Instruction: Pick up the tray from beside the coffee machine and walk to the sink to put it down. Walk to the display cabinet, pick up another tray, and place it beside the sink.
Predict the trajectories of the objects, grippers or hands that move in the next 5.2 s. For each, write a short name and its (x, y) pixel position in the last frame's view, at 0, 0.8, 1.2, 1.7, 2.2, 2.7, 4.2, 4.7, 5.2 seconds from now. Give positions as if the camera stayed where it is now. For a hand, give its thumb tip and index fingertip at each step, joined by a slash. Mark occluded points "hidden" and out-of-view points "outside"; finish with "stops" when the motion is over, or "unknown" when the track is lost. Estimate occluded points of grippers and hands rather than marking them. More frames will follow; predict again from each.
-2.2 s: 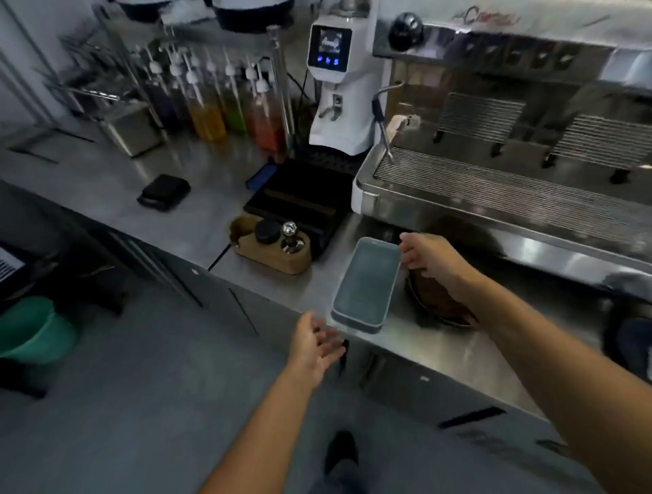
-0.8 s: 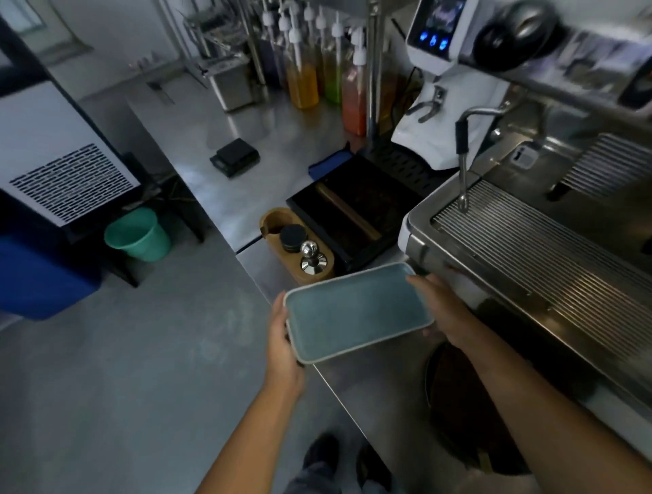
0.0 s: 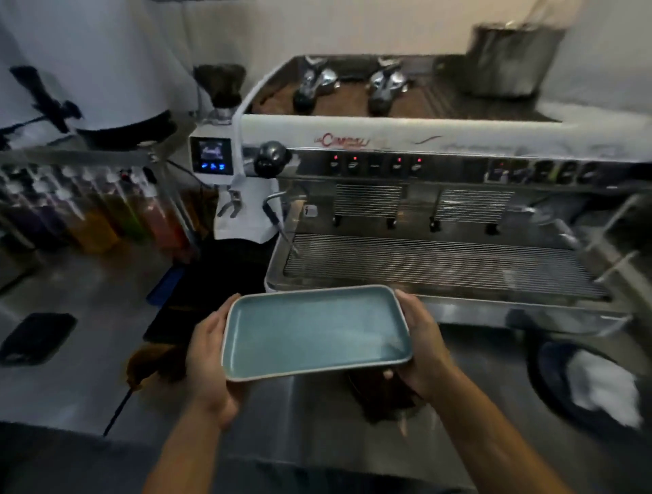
blue-green rectangular tray: (317, 332) outside hidden hidden hidden hidden outside outside outside
left hand: (221, 313)/(245, 297) outside unknown

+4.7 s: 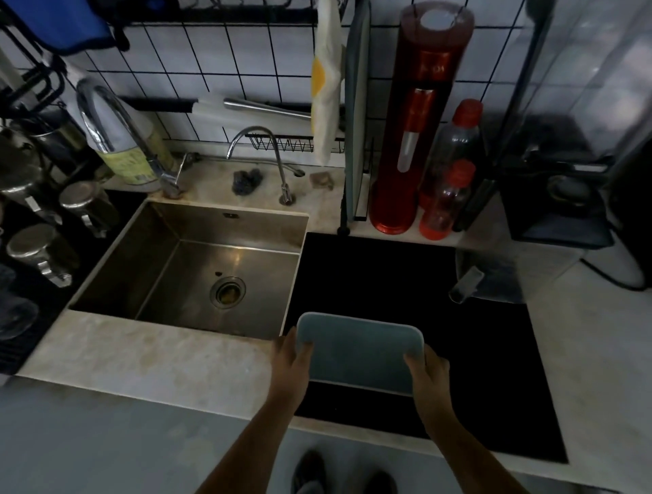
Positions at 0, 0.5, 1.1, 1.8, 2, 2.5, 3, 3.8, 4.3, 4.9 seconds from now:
left hand: (313, 339)/(309, 330) (316, 345)/(305, 331) (406, 280)/(429, 282) unknown
right hand: (408, 353)/(415, 341) (398, 365)/(421, 349) (525, 332)/(512, 325) unknown

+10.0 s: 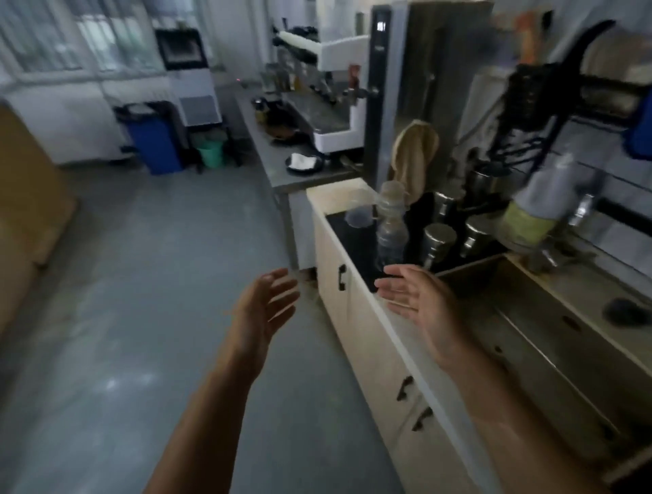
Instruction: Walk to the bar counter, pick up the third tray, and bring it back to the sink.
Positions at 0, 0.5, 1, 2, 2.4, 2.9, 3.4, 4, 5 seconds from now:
left hand: (267, 279)/(290, 272) (45, 264)/(76, 250) (49, 168)/(68, 164) (15, 109)/(24, 107) (15, 99)/(20, 97) outside outside outside outside
right hand: (402, 269)/(383, 270) (211, 211)/(193, 219) (171, 146)/(158, 154) (97, 95)/(91, 100) (87, 89)/(82, 93) (43, 74)/(37, 78) outside outside outside

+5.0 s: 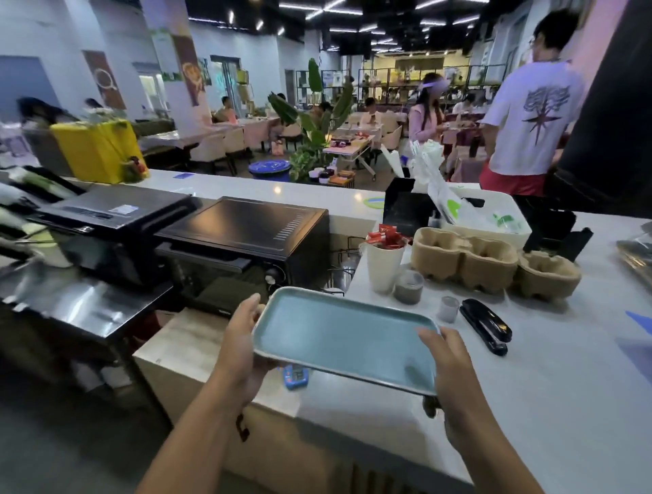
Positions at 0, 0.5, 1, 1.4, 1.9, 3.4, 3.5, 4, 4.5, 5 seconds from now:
blue-green rectangular tray: (346, 339) (43, 386) outside hidden hidden hidden hidden hidden hidden hidden
left hand: (263, 297)/(279, 316) outside unknown
right hand: (419, 327)/(416, 334) (136, 322)/(132, 327) outside outside outside unknown

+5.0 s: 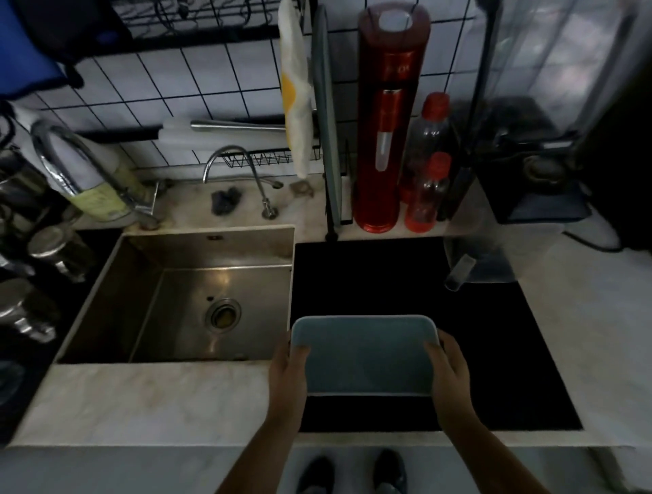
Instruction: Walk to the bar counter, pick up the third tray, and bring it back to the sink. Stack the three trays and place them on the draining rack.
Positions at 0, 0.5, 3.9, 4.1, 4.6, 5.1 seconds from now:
blue-green rectangular tray: hidden hidden (121, 196) outside outside outside
blue-green rectangular tray: hidden hidden (130, 183) outside outside outside
blue-green rectangular tray: (365, 354) (368, 352) (101, 93) outside outside outside
left hand: (306, 344)/(310, 334) (316, 341)/(314, 330) outside outside outside outside
right hand: (428, 340)/(425, 330) (426, 335)/(425, 323) outside outside outside outside

